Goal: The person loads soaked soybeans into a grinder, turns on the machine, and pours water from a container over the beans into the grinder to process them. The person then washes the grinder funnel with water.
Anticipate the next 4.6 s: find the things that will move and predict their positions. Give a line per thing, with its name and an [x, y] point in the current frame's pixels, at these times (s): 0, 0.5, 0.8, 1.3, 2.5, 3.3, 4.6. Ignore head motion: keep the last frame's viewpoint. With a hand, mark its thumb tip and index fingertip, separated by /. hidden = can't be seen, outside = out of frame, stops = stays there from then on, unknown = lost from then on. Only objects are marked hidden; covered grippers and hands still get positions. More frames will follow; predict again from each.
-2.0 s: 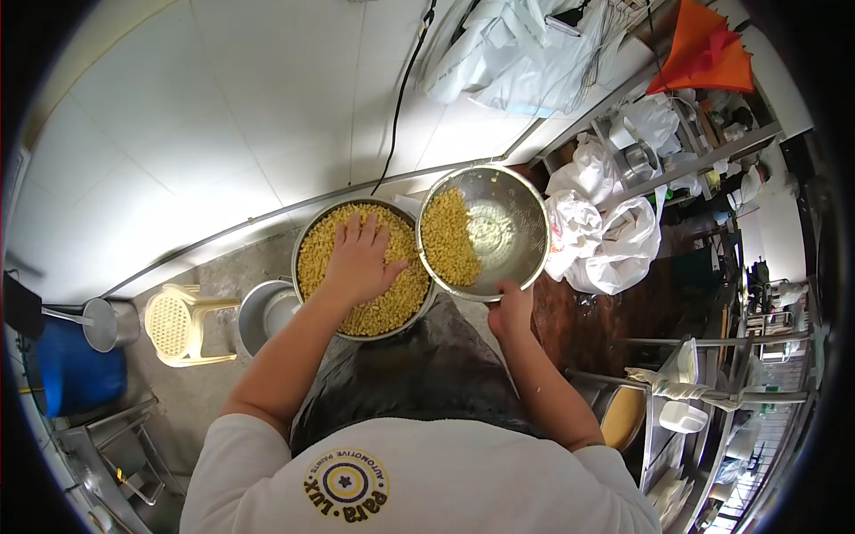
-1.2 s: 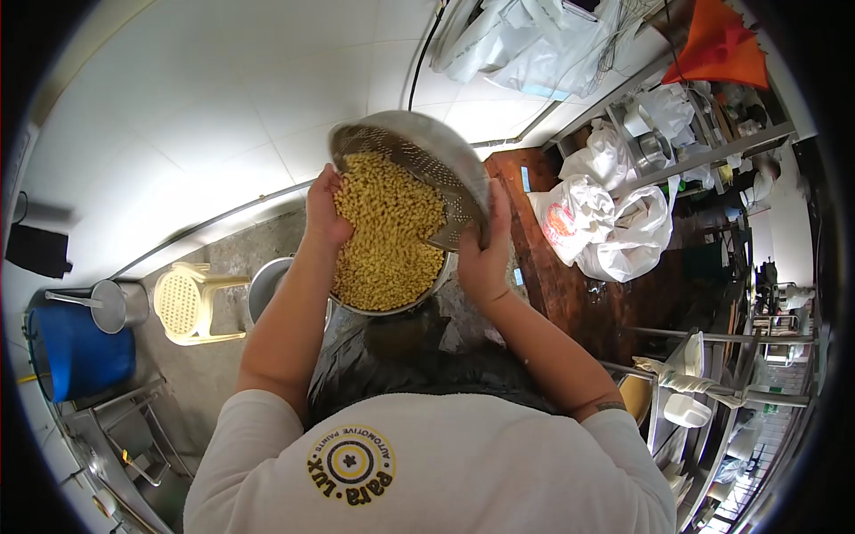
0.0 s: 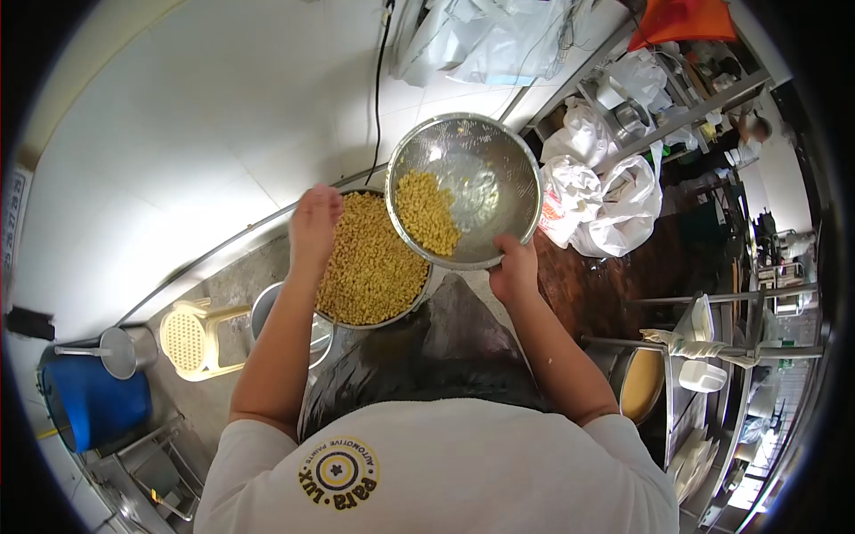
metal colander bowl: [464, 191] [450, 264] [505, 305] [566, 361] [635, 399] stops
white plastic jug scoop: [703, 376] [703, 376] [703, 376] [703, 376] [701, 379] [677, 512] [612, 521]
left hand: [329, 192]/[335, 193] [381, 230]/[369, 222] [516, 265]/[509, 240] [612, 428]/[621, 403] [674, 409]/[671, 403] [647, 425]/[643, 421] [667, 464]/[662, 462]
right hand: [497, 239]/[504, 214] [521, 317]/[522, 298] [580, 375]/[584, 352] [614, 432]/[618, 419] [717, 384]/[713, 388] [693, 514]/[688, 515] [626, 524]/[623, 525]

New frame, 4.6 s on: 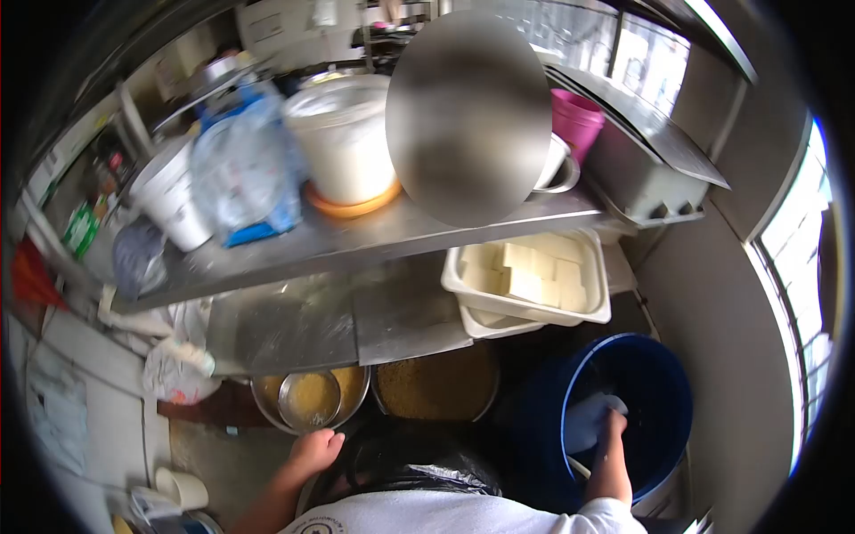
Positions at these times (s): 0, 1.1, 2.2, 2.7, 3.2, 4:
white plastic jug scoop: [590, 422] [222, 462] [106, 497] hidden [97, 499] [106, 484]
left hand: [342, 436]/[332, 445] outside outside unknown
right hand: [608, 404]/[604, 412] [187, 459]/[199, 462] [92, 500]/[95, 496] unknown

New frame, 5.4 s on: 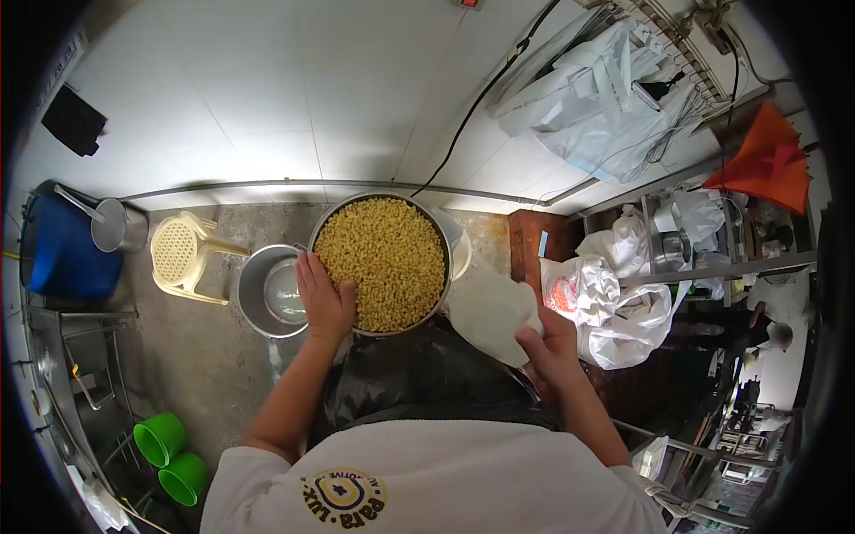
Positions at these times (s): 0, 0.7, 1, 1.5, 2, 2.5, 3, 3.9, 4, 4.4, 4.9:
white plastic jug scoop: [494, 314] [472, 299] [475, 307] [482, 311] [486, 312] [497, 317] [479, 301] [464, 311] [464, 312] [469, 304] [438, 291]
left hand: [347, 279]/[309, 256] [353, 281]/[312, 255] [355, 281]/[315, 253] [378, 291]/[339, 246] [399, 278]/[386, 229] [351, 273]/[325, 240] [368, 282]/[330, 245] [362, 274]/[322, 240] [361, 273]/[324, 239] [292, 265]/[312, 262] [350, 273]/[366, 279]
right hand: [520, 327]/[520, 320] [505, 301]/[505, 309] [515, 335]/[504, 316] [497, 343]/[508, 321] [495, 344]/[504, 322] [489, 348]/[501, 321] [482, 327]/[503, 274] [466, 312]/[483, 253] [466, 314]/[484, 254] [487, 315]/[512, 261] [471, 303]/[489, 261]

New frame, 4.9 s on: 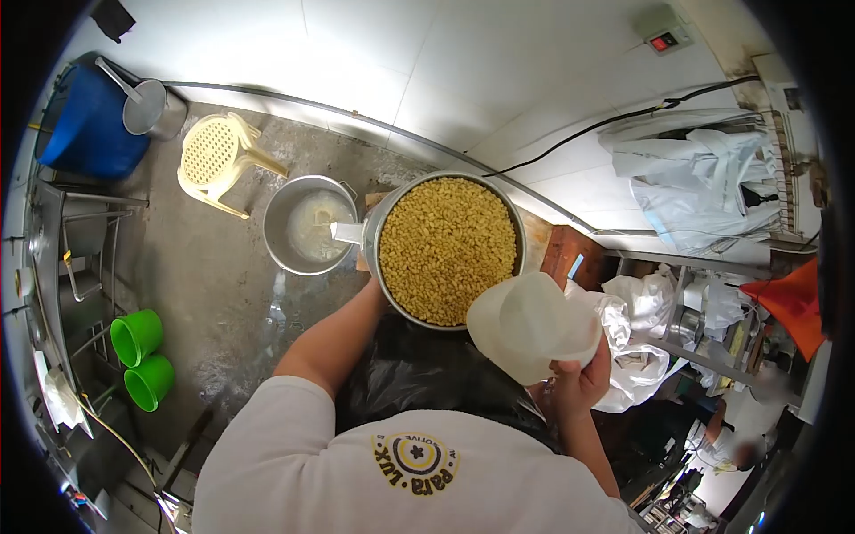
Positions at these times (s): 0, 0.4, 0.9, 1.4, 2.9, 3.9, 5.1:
white plastic jug scoop: [532, 327] [527, 317] [534, 328] [580, 344] [519, 317] [529, 320] [575, 391]
left hand: [409, 246]/[423, 257] [407, 219]/[416, 233] [423, 186]/[423, 201] [377, 167]/[369, 180] [419, 230]/[432, 239] [412, 205]/[409, 215] [427, 228]/[411, 204]
right hand: [568, 359]/[585, 314] [547, 369]/[575, 322] [523, 382]/[570, 332] [555, 381]/[598, 333] [544, 361]/[552, 337] [555, 358]/[568, 337] [593, 373]/[618, 326]

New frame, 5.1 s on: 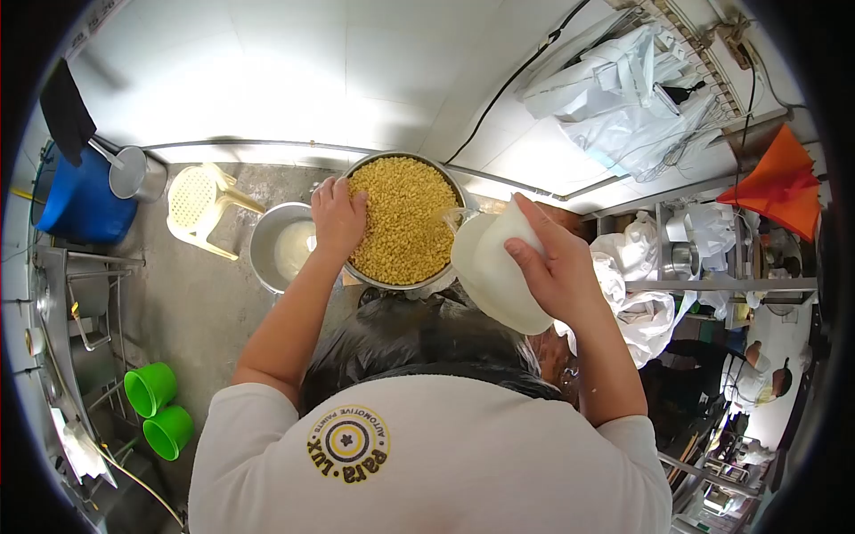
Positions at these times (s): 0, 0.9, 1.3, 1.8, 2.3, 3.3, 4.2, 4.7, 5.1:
white plastic jug scoop: [504, 270] [472, 252] [453, 259] [486, 265] [488, 294] [281, 227] [377, 223] [371, 255] [435, 176]
left hand: [363, 193]/[347, 179] [367, 200]/[349, 183] [370, 204]/[350, 184] [480, 311]/[469, 287] [478, 294]/[459, 278] [262, 200]/[256, 183] [381, 174]/[359, 128] [354, 222]/[313, 180] [438, 184]/[403, 118]
right hand: [511, 243]/[522, 197] [501, 242]/[524, 191] [480, 282]/[506, 256] [507, 324]/[522, 259] [544, 374]/[544, 368] [498, 317]/[503, 308] [455, 235]/[455, 214] [446, 243]/[444, 217] [428, 243]/[451, 150]

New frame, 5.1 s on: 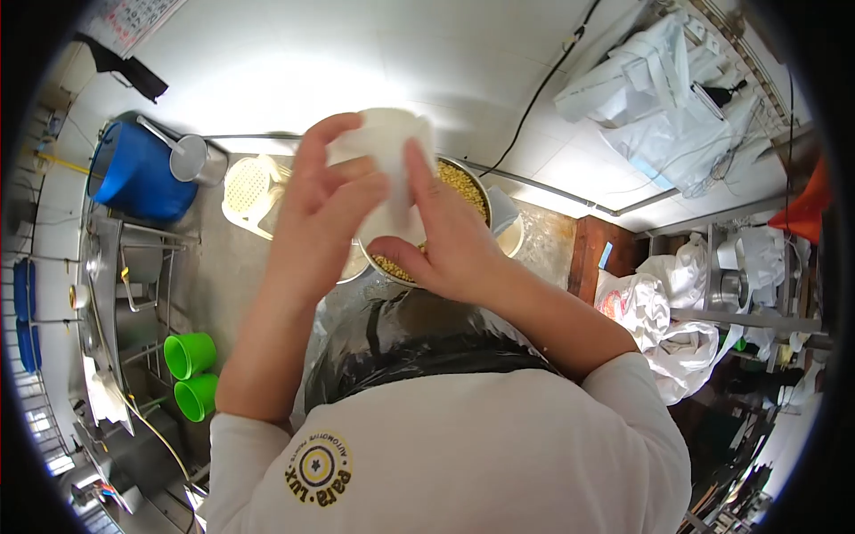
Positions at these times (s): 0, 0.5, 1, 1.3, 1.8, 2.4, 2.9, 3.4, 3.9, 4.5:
white plastic jug scoop: [385, 174] [469, 236] [453, 268] [441, 277] [437, 270] [433, 263] [425, 262] [424, 258] [431, 258] [435, 257]
left hand: [376, 181]/[359, 122] [336, 198]/[329, 193] [364, 243]/[364, 249] [364, 242]/[364, 249] [366, 249]/[366, 254] stops
right hand: [385, 237]/[400, 149] [485, 214]/[498, 168] [465, 244]/[482, 203] [461, 253]/[482, 214] [442, 241]/[458, 200] [435, 233]/[451, 191] [428, 227]/[440, 184] stops

